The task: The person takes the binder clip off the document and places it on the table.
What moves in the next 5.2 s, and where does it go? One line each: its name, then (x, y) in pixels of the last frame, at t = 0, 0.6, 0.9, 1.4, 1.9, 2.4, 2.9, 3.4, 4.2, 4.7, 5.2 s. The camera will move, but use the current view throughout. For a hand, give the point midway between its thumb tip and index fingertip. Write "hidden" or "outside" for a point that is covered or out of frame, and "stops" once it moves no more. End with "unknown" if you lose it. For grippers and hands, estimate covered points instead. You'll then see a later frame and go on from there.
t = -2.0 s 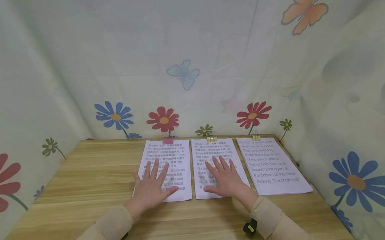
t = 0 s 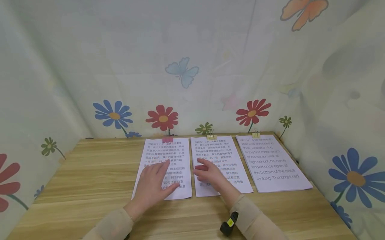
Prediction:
pink binder clip: (168, 139) (168, 139) (168, 139) (168, 139) (168, 139) (168, 139) (168, 139) (168, 139) (165, 138) (164, 136) (164, 123)
left hand: (172, 171) (174, 170) (174, 170) (173, 169) (172, 169) (173, 168) (171, 165) (170, 157) (167, 144) (157, 130) (145, 118)
right hand: (191, 164) (187, 165) (186, 165) (185, 167) (185, 167) (186, 163) (184, 164) (183, 165) (183, 164) (186, 165) (190, 160)

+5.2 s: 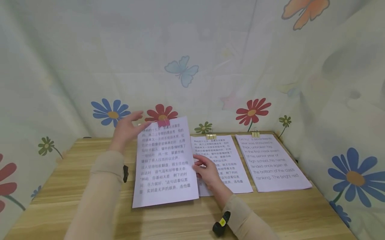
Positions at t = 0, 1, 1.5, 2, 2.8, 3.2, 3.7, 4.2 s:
pink binder clip: (164, 123) (162, 116) (162, 117) (159, 116) (151, 110) (141, 128) (129, 146) (118, 161)
white document with Chinese text: (165, 161) (167, 160) (167, 161) (165, 160) (169, 156) (171, 155) (170, 154) (166, 157)
left hand: (145, 117) (157, 105) (160, 106) (157, 105) (144, 102) (135, 120) (123, 139) (113, 153)

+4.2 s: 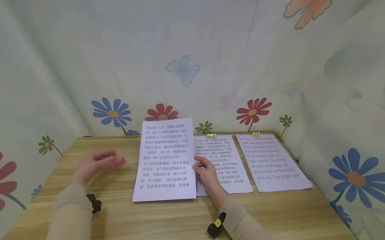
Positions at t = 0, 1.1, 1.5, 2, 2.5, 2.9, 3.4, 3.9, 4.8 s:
pink binder clip: (119, 163) (104, 178) stops
white document with Chinese text: (166, 158) (163, 161) (162, 161) (161, 162) (162, 165) stops
left hand: (114, 153) (102, 167) (100, 161) (102, 153) (114, 149) (129, 149) (143, 152) (153, 155) (169, 157)
right hand: (189, 160) (186, 160) (185, 160) (183, 161) (183, 161) (183, 161) (184, 161) (184, 161) (198, 155)

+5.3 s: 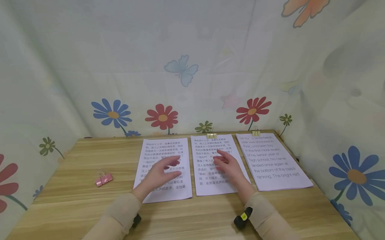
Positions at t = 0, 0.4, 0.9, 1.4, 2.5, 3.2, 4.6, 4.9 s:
left hand: (178, 164) (182, 165) (184, 167) (189, 170) (195, 166) (199, 162) (204, 157) (206, 154)
right hand: (211, 154) (222, 151) (233, 151) (236, 153) (234, 157) stops

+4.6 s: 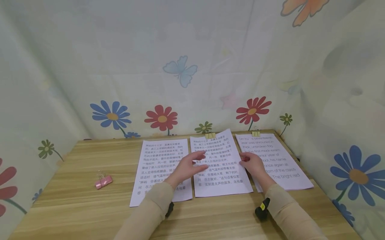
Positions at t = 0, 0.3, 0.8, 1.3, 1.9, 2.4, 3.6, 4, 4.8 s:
yellow binder clip: (210, 135) (210, 135) (211, 135) (212, 132) (214, 118) (210, 122) (209, 123) (207, 120) (192, 133)
white document with Chinese text: (218, 163) (218, 163) (220, 163) (221, 161) (224, 155) (224, 159) (224, 160) (224, 158) (224, 156)
left hand: (204, 158) (206, 154) (210, 149) (209, 145) (201, 124) (201, 114) (204, 119) (200, 116) (186, 129)
right hand: (235, 158) (236, 159) (237, 160) (239, 158) (244, 154) stops

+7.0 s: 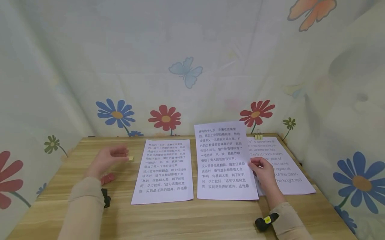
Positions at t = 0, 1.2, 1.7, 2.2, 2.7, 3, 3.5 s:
yellow binder clip: (129, 159) (126, 173) stops
left hand: (127, 151) (127, 164) (126, 158) (131, 150) (138, 151) (141, 152) (147, 157)

